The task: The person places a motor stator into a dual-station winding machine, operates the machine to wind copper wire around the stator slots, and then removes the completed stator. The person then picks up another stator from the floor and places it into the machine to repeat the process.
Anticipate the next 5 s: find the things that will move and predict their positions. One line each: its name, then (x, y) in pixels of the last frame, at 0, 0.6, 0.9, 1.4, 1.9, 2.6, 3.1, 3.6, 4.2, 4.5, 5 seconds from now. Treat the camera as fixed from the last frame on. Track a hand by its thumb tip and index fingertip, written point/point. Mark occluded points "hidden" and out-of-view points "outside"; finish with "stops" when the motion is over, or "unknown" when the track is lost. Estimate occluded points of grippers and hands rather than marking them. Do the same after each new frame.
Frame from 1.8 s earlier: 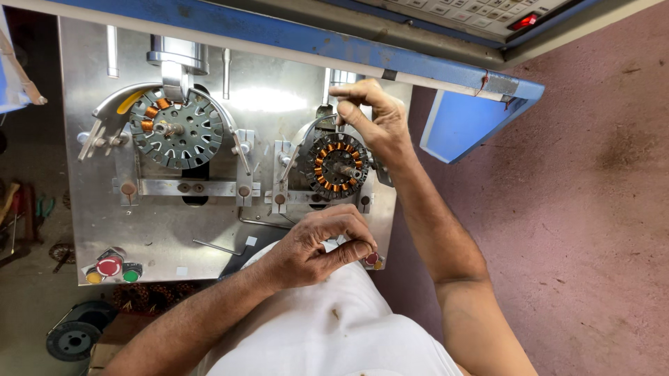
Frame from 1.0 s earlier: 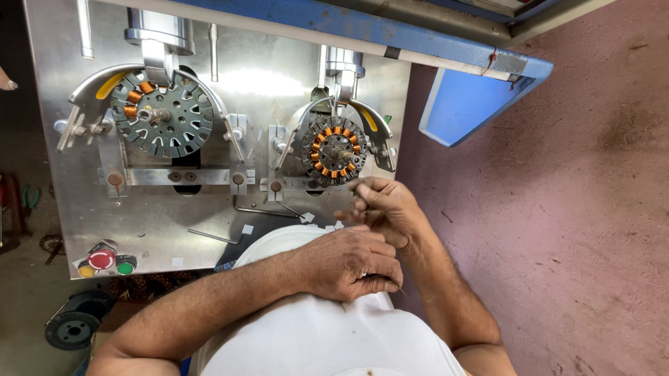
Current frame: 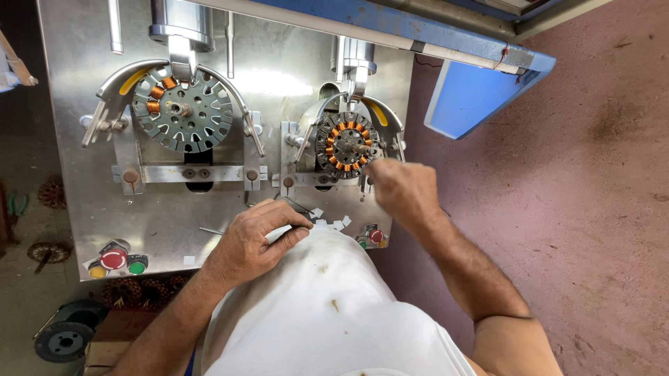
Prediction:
steel hex key: (211, 231) (211, 231) (211, 231) (211, 231) (211, 231) (227, 256) (269, 256) (354, 189) (359, 180) (364, 176) (363, 167)
left hand: (308, 234)/(306, 227) (311, 232)/(309, 225) (309, 234)/(309, 227) (286, 232)/(287, 226) (221, 249)/(221, 240) (205, 270)/(209, 260) (256, 264)/(253, 258) (336, 165)/(335, 157) (345, 166)/(337, 150) (350, 171)/(342, 158) (346, 166)/(341, 157)
right hand: (367, 165)/(375, 172) (382, 136)/(390, 144) (368, 167)/(368, 173) (365, 164)/(380, 178) (339, 165)/(352, 173) (239, 275)/(238, 265) (285, 274)/(288, 264) (364, 208)/(359, 195) (368, 197)/(363, 183) (374, 192)/(369, 181) (376, 181)/(371, 169)

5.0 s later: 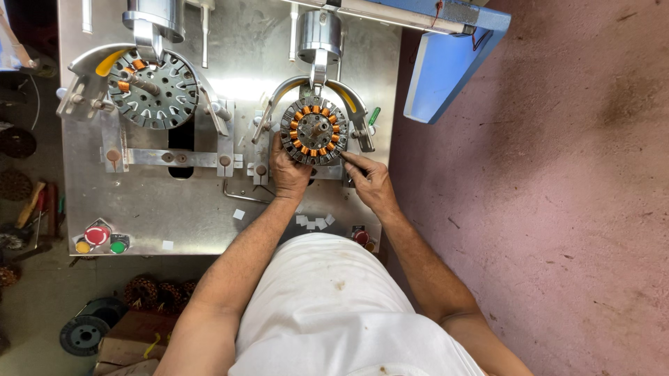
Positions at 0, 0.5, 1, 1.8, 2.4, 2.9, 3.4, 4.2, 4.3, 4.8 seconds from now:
stator with copper windings: (315, 131) (316, 130) (312, 130) (291, 133) (277, 135) (133, 238) (14, 281) outside stops
steel hex key: (343, 157) (343, 158) (344, 166) (324, 197) (324, 206) stops
left hand: (315, 149)/(309, 139) (325, 157)/(319, 144) (322, 155)/(317, 143) (269, 140)/(280, 132) (273, 134)/(286, 120) (165, 221)/(196, 210) (86, 244)/(92, 236) (93, 338)/(96, 320) (127, 349)/(126, 335) outside
right hand: (347, 165)/(343, 153) (346, 163)/(341, 154) (340, 175)/(338, 182) (334, 214)/(343, 213) (297, 122)/(306, 115) (209, 218)/(210, 200) (91, 258)/(83, 247) (112, 347)/(118, 333) outside/(131, 364) outside/(186, 366)

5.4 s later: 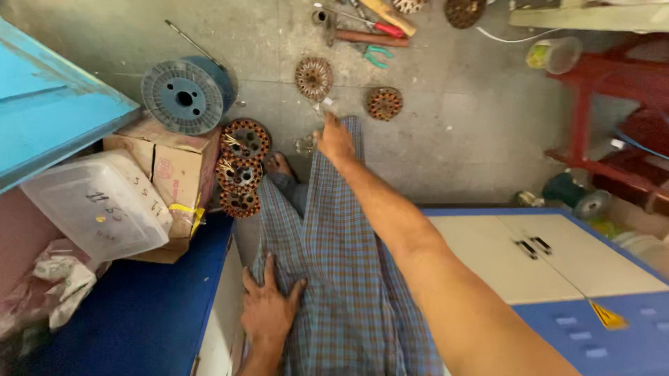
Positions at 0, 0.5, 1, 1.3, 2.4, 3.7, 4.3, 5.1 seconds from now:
brown unwound stator: (314, 77) (297, 86) (334, 190) (453, 308) outside (663, 338) (659, 337) outside
left hand: (305, 292)/(270, 263) (295, 299)/(256, 268) (284, 243)/(277, 216) (427, 338)/(452, 326) (640, 368)/(645, 348) (660, 344)/(644, 311) (657, 341)/(643, 308) (661, 328)/(635, 305)
right hand: (316, 133)/(328, 113) (303, 86)/(307, 83) (373, 200)/(364, 194) (482, 292)/(480, 280) outside (600, 341)/outside (602, 341)/(668, 359) (662, 349)/outside

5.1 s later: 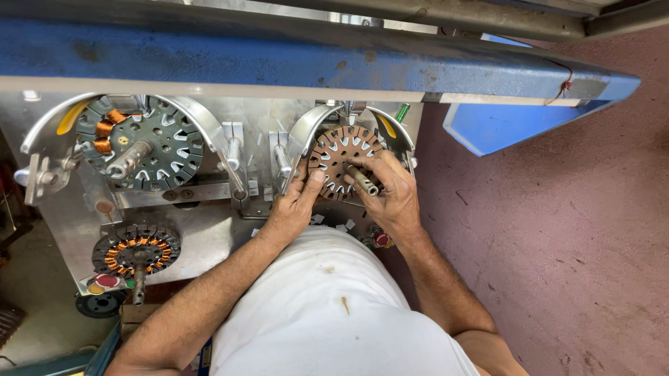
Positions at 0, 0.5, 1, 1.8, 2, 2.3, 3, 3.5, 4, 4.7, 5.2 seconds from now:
left hand: (319, 174)/(322, 155) (328, 182)/(320, 156) (332, 179)/(319, 159) (335, 170)/(321, 153) (338, 170)/(320, 151) (340, 168)/(319, 148) (339, 169)/(316, 146) (338, 173)/(314, 152) stops
right hand: (346, 178)/(352, 161) (349, 169)/(355, 155) (339, 194)/(377, 130) (349, 191)/(368, 124) (351, 192)/(369, 121) (350, 196)/(371, 121) (350, 196)/(370, 121) (350, 197)/(370, 122) (349, 196)/(369, 121) (349, 196)/(367, 122) (364, 186)/(358, 119)

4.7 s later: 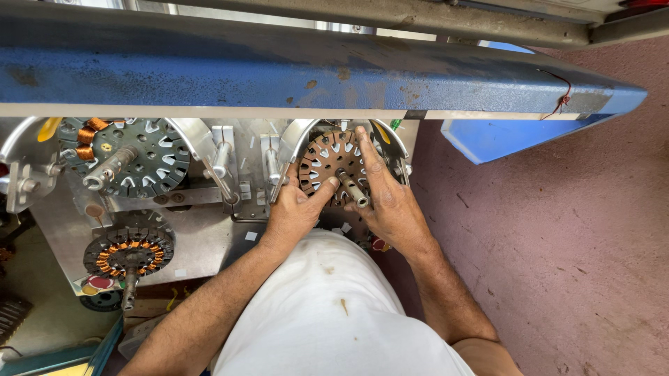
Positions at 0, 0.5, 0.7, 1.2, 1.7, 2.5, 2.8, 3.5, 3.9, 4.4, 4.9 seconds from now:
brown unwound stator: (334, 167) (333, 167) (334, 168) (335, 168) (332, 177) (325, 191) (326, 199) (328, 154) (327, 166) (330, 156) (327, 153)
steel hex key: hidden hidden hidden (348, 212) (348, 212) (336, 226) (334, 217) (348, 200) (355, 199) (350, 202) (353, 207)
left hand: (334, 181)/(313, 160) (334, 185)/(314, 165) (334, 186)/(315, 164) (333, 190)/(309, 167) (334, 189)/(317, 166) (325, 210)/(311, 185) (325, 219)/(309, 188) (318, 169)/(311, 159) (332, 185)/(307, 166) (320, 172)/(315, 157) (332, 175)/(316, 160)
right hand: (344, 207)/(362, 136) (360, 197)/(353, 132) (354, 198)/(366, 136) (365, 198)/(364, 137) (362, 207)/(359, 142) (349, 247)/(354, 236) (348, 234)/(353, 232) (351, 223)/(351, 209) (359, 223)/(358, 209) (354, 224)/(353, 211) (356, 231)/(356, 218)

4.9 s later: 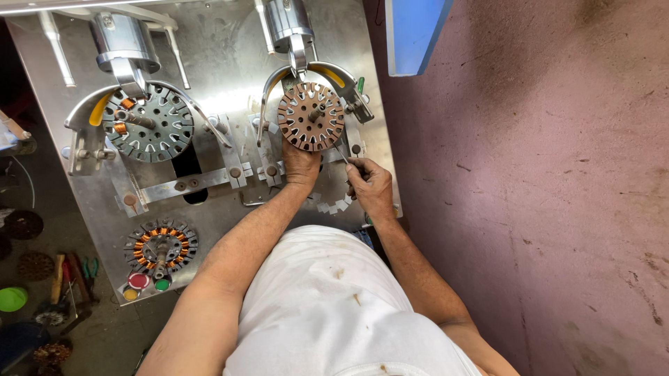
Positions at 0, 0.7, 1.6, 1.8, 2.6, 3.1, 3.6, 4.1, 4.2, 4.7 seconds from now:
steel hex key: (344, 157) (346, 140) (348, 135) (350, 134) (348, 130) (346, 132) (346, 135) (345, 138) (345, 137) (340, 144)
left hand: (320, 136)/(304, 125) (322, 135)/(314, 135) (317, 133)/(309, 129) (319, 140)/(300, 128) (335, 149)/(300, 91) (331, 149)/(297, 88) (329, 149)/(294, 87) (330, 154)/(296, 90) (329, 156)/(296, 92) (312, 157)/(308, 155)
right hand: (348, 167)/(347, 161) (353, 147)/(349, 140) (359, 141)/(347, 128) (358, 140)/(349, 127) (351, 135)/(346, 127) (352, 131)/(348, 131) (352, 130)/(349, 136) (353, 134)/(347, 135) (354, 137)/(349, 136) (353, 151)/(348, 150)

